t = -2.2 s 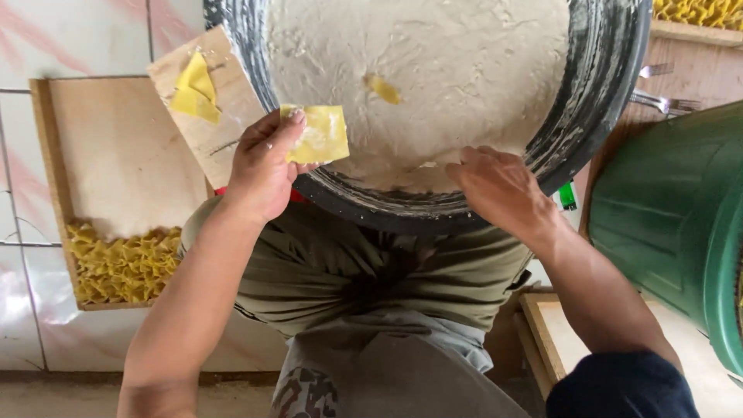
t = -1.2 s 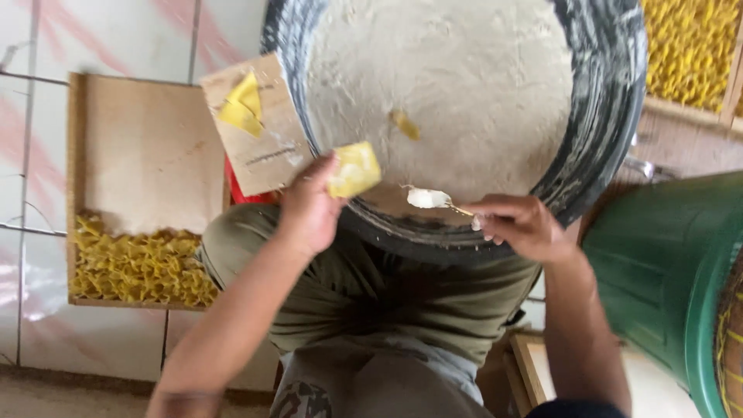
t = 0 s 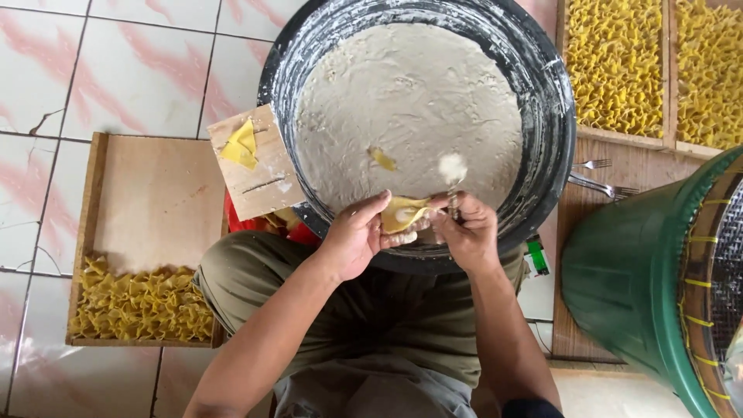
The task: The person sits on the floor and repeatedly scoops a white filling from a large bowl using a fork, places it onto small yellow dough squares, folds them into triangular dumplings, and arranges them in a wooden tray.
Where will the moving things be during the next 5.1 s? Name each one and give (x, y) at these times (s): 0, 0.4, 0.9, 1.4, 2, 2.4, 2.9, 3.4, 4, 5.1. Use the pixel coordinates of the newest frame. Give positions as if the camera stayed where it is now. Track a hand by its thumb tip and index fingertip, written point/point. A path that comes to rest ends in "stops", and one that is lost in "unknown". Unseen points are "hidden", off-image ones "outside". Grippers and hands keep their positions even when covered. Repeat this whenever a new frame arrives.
metal fork: (453, 195) (459, 213) (462, 214) (435, 185) (427, 178) (434, 201) (436, 200) (431, 203) (429, 201) (421, 203)
yellow dough square: (404, 214) (419, 220) (406, 232) (393, 227) (313, 217) (81, 257) (96, 260) hidden hidden hidden
stack of yellow dough squares: hidden hidden hidden hidden hidden (269, 200) (269, 200) (274, 212) (279, 226) (238, 235)
left hand: (392, 193)/(406, 201) (408, 224)/(404, 216) (395, 227)/(393, 230) (385, 226)/(393, 209) (290, 224)/(309, 218) (86, 256)/(91, 253) (108, 268)/(112, 264) (130, 207)/(129, 192) (271, 221)/(266, 215) (228, 233)/(208, 230)
right hand: (424, 212)/(425, 205) (428, 217)/(426, 212) (414, 229)/(434, 193) (406, 223)/(428, 181) (411, 218)/(430, 180) (418, 222)/(430, 202) (416, 221)/(433, 203) (415, 226)/(427, 205) (416, 226)/(422, 209) (411, 225)/(413, 209)

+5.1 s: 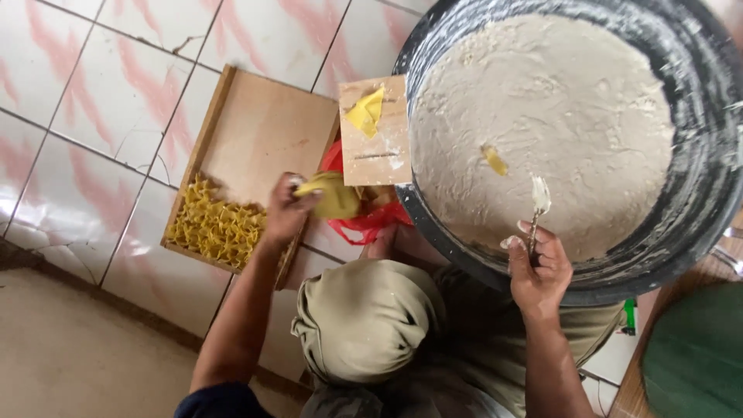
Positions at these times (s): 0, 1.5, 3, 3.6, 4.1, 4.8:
metal fork: (535, 218) (489, 193) (419, 112) (424, 111) (438, 113) (483, 175)
stack of yellow dough squares: (330, 195) (378, 130) (375, 123) stops
yellow dough square: hidden hidden (380, 151) (375, 137) (312, 127) (427, 156)
left hand: (324, 192)/(307, 183) (363, 134)/(365, 132) (382, 153)/(380, 148) (350, 136)/(356, 138) (299, 111)/(305, 109) (413, 132)/(414, 130)
right hand: (516, 238)/(524, 222) (473, 217)/(472, 202) (385, 136)/(393, 149) (393, 138)/(394, 141) (442, 142)/(438, 131) (562, 253)/(543, 256)

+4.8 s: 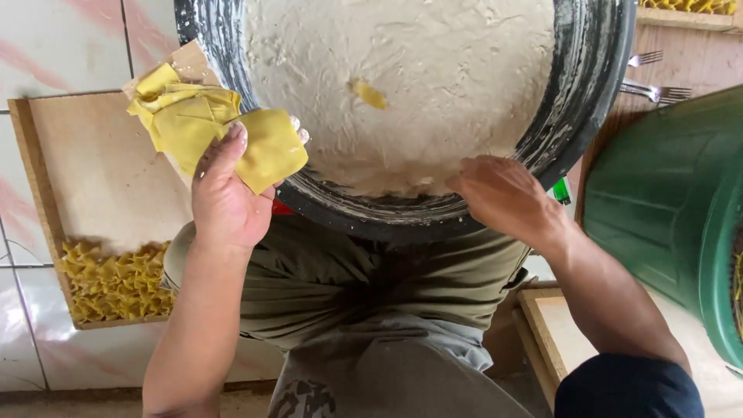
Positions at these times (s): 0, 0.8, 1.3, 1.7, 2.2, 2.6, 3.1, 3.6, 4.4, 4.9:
metal fork: (347, 138) (430, 183) (407, 133) (451, 153) (463, 143) (493, 167) (469, 194) (462, 171) (377, 136) (394, 152)
yellow dough square: (268, 149) (304, 162) (358, 118) (359, 125) (398, 175) (413, 179) (411, 197) (394, 196) (315, 221) (40, 272)
left hand: (231, 130)/(237, 122) (273, 149)/(290, 138) (314, 103)/(340, 99) (321, 102)/(337, 97) (385, 178)/(404, 158) (391, 197)/(389, 187) (399, 211)/(394, 198) (382, 205)/(378, 197) (287, 226)/(300, 235) (41, 277)/(51, 270)
right hand: (466, 185)/(451, 192) (464, 191)/(444, 179) (434, 185)/(428, 163) (461, 172)/(452, 163) (429, 171)/(436, 153) (449, 179)/(445, 172) (420, 197)/(424, 189) (405, 193)/(436, 136) (363, 191)/(386, 128) (380, 182)/(389, 158)

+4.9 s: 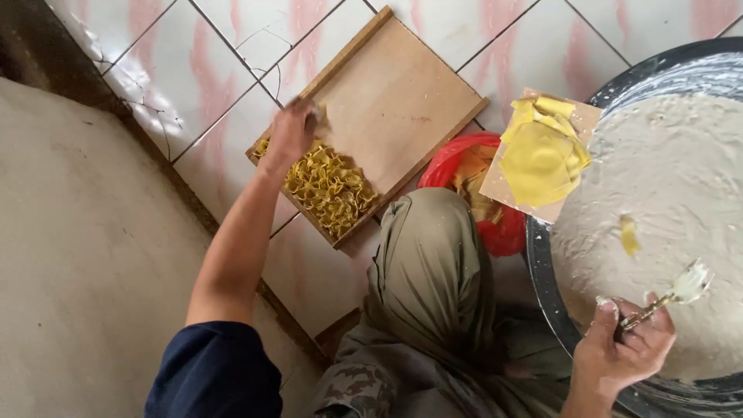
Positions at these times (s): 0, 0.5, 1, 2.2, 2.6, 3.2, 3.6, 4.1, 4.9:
metal fork: (659, 303) (661, 298) (649, 293) hidden (663, 355) (640, 359) (676, 323) (678, 349) (729, 380)
yellow dough square: (318, 115) (329, 127) hidden hidden hidden hidden hidden hidden hidden
yellow dough square: hidden hidden hidden (590, 217) (600, 238) (582, 238) (674, 295) (665, 281) (655, 303)
left hand: (314, 117)/(324, 120) (325, 139)/(332, 133) (342, 118)/(355, 105) (596, 191)/(591, 192) (593, 213)/(598, 207) (583, 214)/(582, 209) (674, 256)/(675, 263) (667, 247)/(636, 243) (661, 267)/(658, 273)
right hand: (609, 305)/(652, 303) (606, 301)/(652, 299) (600, 299)/(644, 294) (685, 374)/(667, 354) (689, 382)/(668, 389) (676, 378)/(647, 358) (648, 354)/(680, 341) (691, 383)/(692, 363) (693, 349)/(724, 358)

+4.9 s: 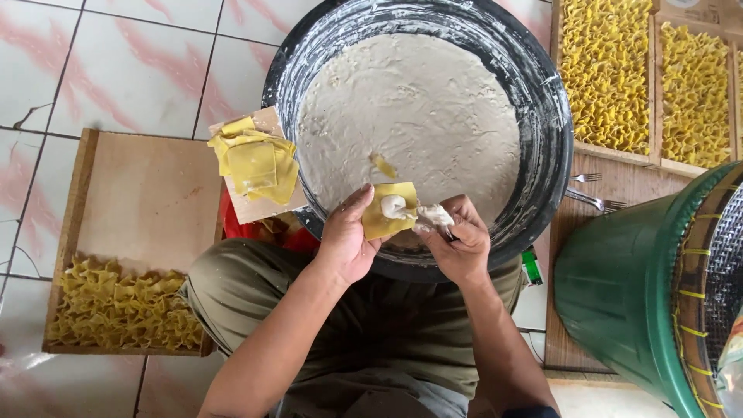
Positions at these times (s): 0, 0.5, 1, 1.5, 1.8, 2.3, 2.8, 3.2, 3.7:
metal fork: (442, 226) (464, 215) (455, 224) (442, 208) (434, 200) (407, 195) (397, 186) (418, 208) (410, 212)
yellow dough square: (390, 210) (407, 225) (416, 222) (396, 224) (385, 224) (370, 228) (354, 229) (40, 217) (127, 265)
left hand: (369, 186)/(379, 189) (398, 226)/(410, 208) (407, 228)/(405, 218) (389, 227)/(388, 223) (375, 227)/(372, 221) (354, 230)/(367, 215) (328, 230)/(332, 237) (35, 229)/(36, 218) (124, 267)/(131, 267)
right hand: (417, 224)/(428, 216) (432, 227)/(441, 212) (429, 224)/(430, 217) (411, 228)/(435, 182) (405, 227)/(431, 180) (386, 227)/(414, 165) (379, 221)/(403, 165) (403, 235)/(417, 210) (402, 236)/(411, 216)

